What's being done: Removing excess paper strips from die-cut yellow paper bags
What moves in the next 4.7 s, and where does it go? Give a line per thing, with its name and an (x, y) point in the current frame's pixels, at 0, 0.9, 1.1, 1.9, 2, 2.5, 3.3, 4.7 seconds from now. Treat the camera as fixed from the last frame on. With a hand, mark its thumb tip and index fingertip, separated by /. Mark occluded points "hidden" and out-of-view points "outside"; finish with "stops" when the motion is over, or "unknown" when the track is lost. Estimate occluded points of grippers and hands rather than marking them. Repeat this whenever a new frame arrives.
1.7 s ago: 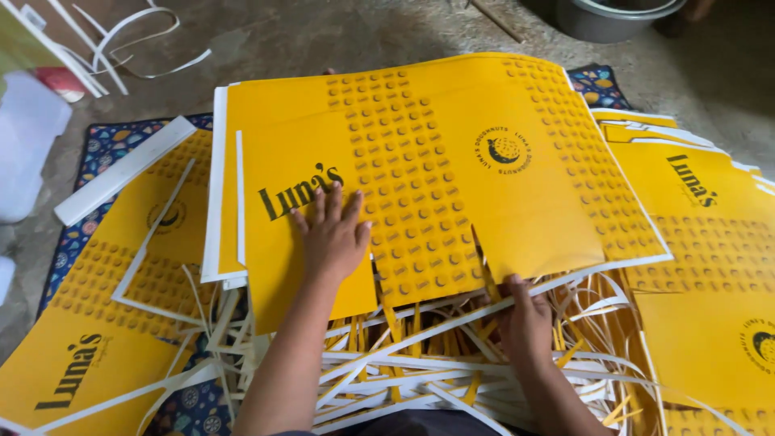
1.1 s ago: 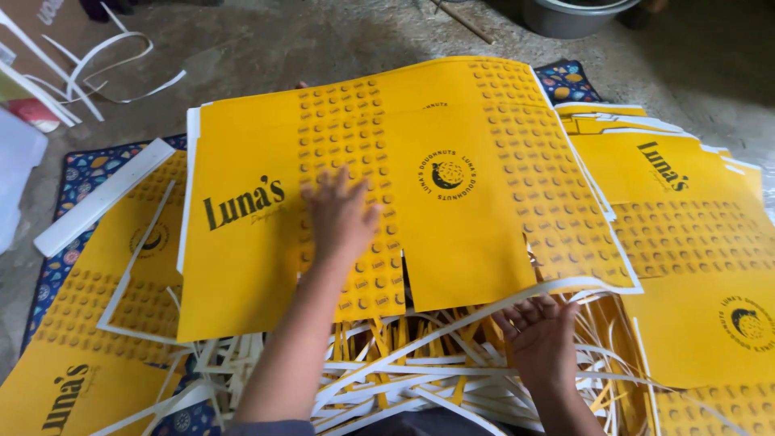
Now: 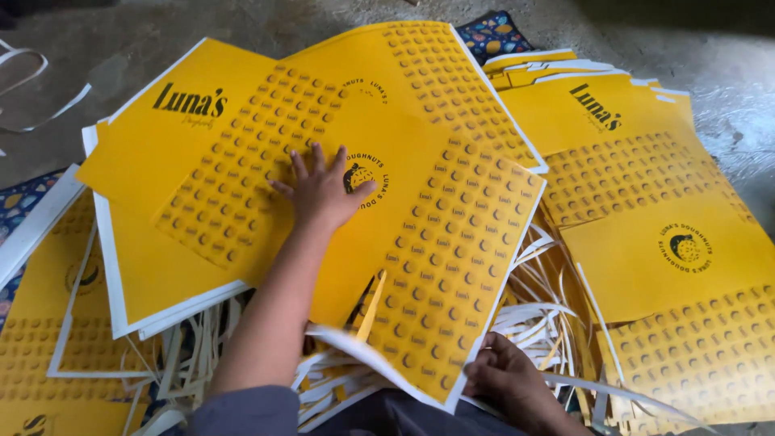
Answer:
long white paper edge strip: (442, 402) (455, 395) (441, 402) (435, 369) (435, 367) (448, 352) (453, 352) (479, 339)
right hand: (474, 367)/(481, 350) (478, 374)/(484, 385) (506, 327)/(490, 323) (484, 303)/(489, 317) (485, 304)/(488, 317) (485, 309)/(490, 318) (486, 301)/(485, 314) (505, 312)/(495, 330)

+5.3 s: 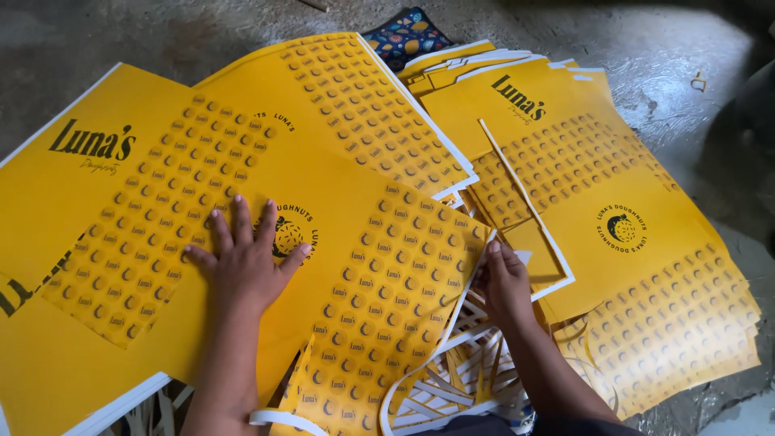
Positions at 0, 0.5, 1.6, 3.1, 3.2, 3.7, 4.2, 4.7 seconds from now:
yellow Luna's die-cut paper bag sheet: (228, 257) (229, 261) (221, 239) (431, 175) (478, 181) (570, 204) (560, 209) (560, 209)
long white paper edge strip: (436, 354) (433, 356) (462, 348) outside outside outside hidden hidden
left hand: (303, 238)/(268, 203) (299, 241)/(266, 203) (306, 250)/(269, 214) (446, 274)/(476, 259) (468, 269)/(502, 260) (457, 275)/(491, 266) (334, 374)/(342, 351) (179, 422)/(170, 406)
right hand: (492, 245)/(479, 259) (520, 247)/(505, 253) (469, 346)/(473, 321) (637, 339)/(649, 321) (659, 366)/(673, 352) (643, 396)/(660, 394) (649, 371)/(691, 354) (367, 399)/(350, 346)

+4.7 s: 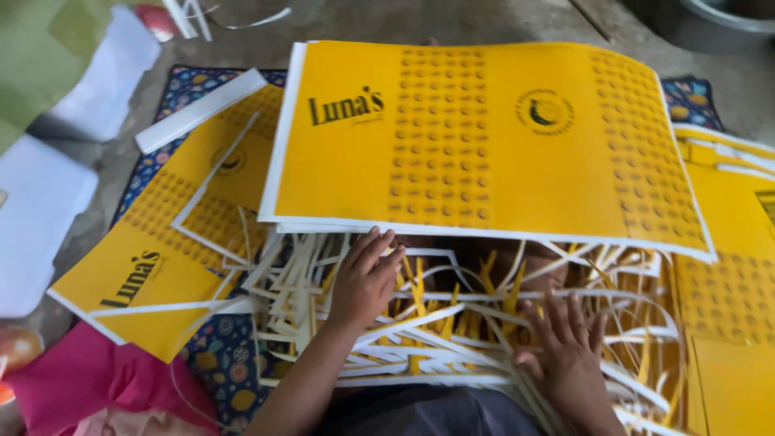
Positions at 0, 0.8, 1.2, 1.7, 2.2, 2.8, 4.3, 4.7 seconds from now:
yellow Luna's die-cut paper bag sheet: (484, 139) (487, 144) (485, 140) (502, 161) (506, 158) (530, 168) (529, 162) (529, 160)
long white paper edge strip: (269, 208) (269, 208) (240, 172) (266, 284) (299, 241) (328, 269) (341, 265) (327, 265)
left hand: (398, 263)/(404, 248) (335, 234)/(363, 208) (345, 198)/(356, 183) (370, 285)/(383, 264) (346, 274)/(338, 242) (289, 205)/(267, 184) (280, 173)/(288, 179) (262, 173)/(271, 175)
right hand: (515, 358)/(527, 310) (488, 260)/(480, 222) (504, 221)/(488, 203) (552, 239)/(540, 228) (503, 241)/(493, 210) (436, 205)/(434, 166) (426, 203)/(428, 164) (423, 200)/(427, 163)

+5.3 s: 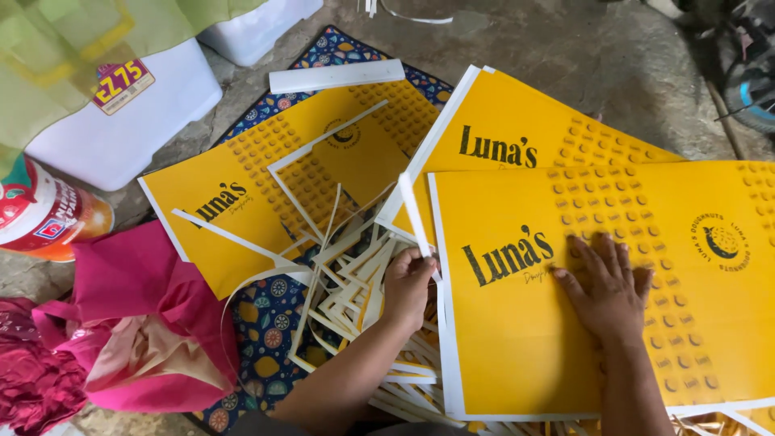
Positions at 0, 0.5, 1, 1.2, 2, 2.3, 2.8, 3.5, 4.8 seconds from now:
yellow Luna's die-cut paper bag sheet: (666, 279) (666, 282) (672, 286) (679, 285) (692, 284) (687, 298) (702, 317) (669, 322) (639, 333)
long white paper edge strip: (444, 327) (448, 332) (447, 340) (438, 351) (434, 337) (421, 337) (551, 370) (581, 401) outside
left hand: (432, 260)/(435, 251) (437, 281)/(429, 263) (457, 324)/(443, 308) (446, 341)/(444, 336) (452, 348)/(432, 306) (441, 344)/(409, 296) (577, 294)/(588, 256) (555, 293)/(560, 259) (632, 316)/(626, 269)
right hand: (557, 272)/(573, 237) (559, 273)/(575, 239) (563, 268)/(581, 236) (566, 256)/(587, 230) (572, 240)/(596, 224) (607, 249)/(616, 233) (569, 375)/(544, 380) (604, 417)/(570, 405) outside

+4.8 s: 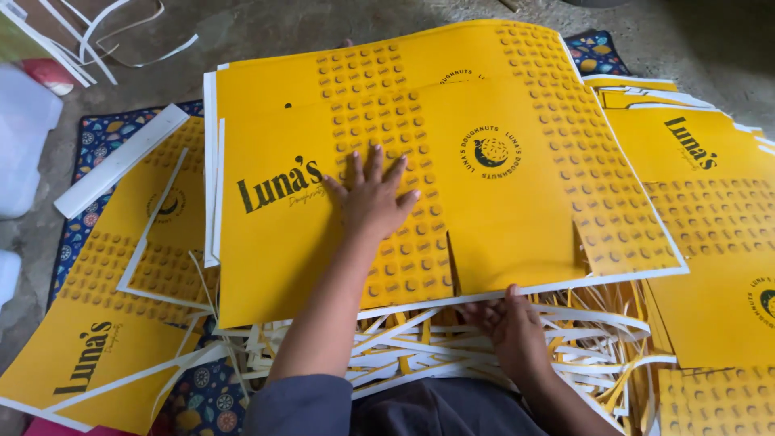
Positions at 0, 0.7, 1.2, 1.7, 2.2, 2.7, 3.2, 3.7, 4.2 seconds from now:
yellow Luna's die-cut paper bag sheet: (438, 196) (372, 213) (369, 210) (358, 196) (360, 195) (359, 201) (363, 195) (366, 190) (370, 188)
long white paper edge strip: (496, 294) (517, 327) (526, 336) (555, 365) (554, 373) (549, 343) (581, 341) (563, 309) (580, 296)
left hand: (419, 189)/(402, 155) (400, 180)/(379, 152) (468, 188)/(445, 149) (455, 195)/(442, 152) (453, 201)/(445, 156) (453, 211)/(448, 166) (455, 215)/(453, 169) (456, 214)/(452, 171) (453, 222)/(453, 175)
right hand: (517, 290)/(494, 297) (527, 322)/(516, 332) (527, 345)/(515, 347) (563, 363)/(555, 369) (575, 374)/(559, 386) (547, 321)/(558, 346) (576, 337)/(578, 356) (565, 275)/(569, 294) (590, 275)/(586, 291)

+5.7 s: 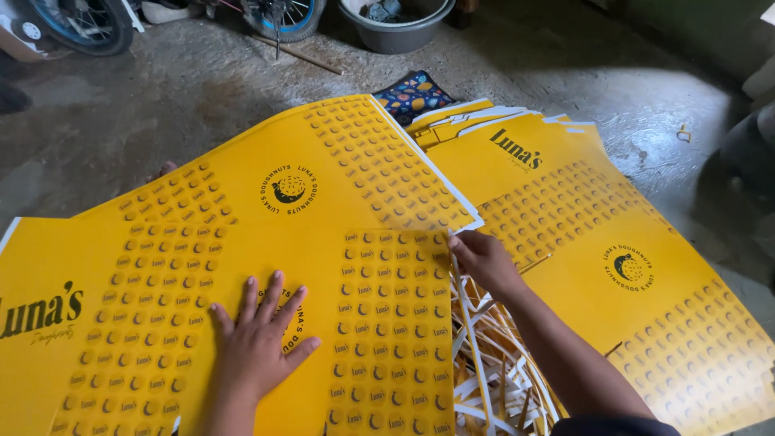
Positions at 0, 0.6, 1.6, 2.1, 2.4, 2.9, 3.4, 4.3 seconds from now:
yellow Luna's die-cut paper bag sheet: (208, 342) (208, 333) (377, 268) (458, 237) (608, 244) (619, 248) (620, 247) (628, 220)
long white paper edge strip: (463, 303) (467, 351) (497, 319) (691, 371) outside outside outside outside
left hand: (317, 338)/(302, 287) (316, 322)/(300, 276) unknown
right hand: (447, 240)/(450, 259) (514, 388)/(484, 388) (464, 345)/(462, 349) (647, 391)/(661, 364) (688, 426)/(752, 433) (671, 424)/(714, 423) (686, 428)/(716, 435) (669, 355)/(683, 356)

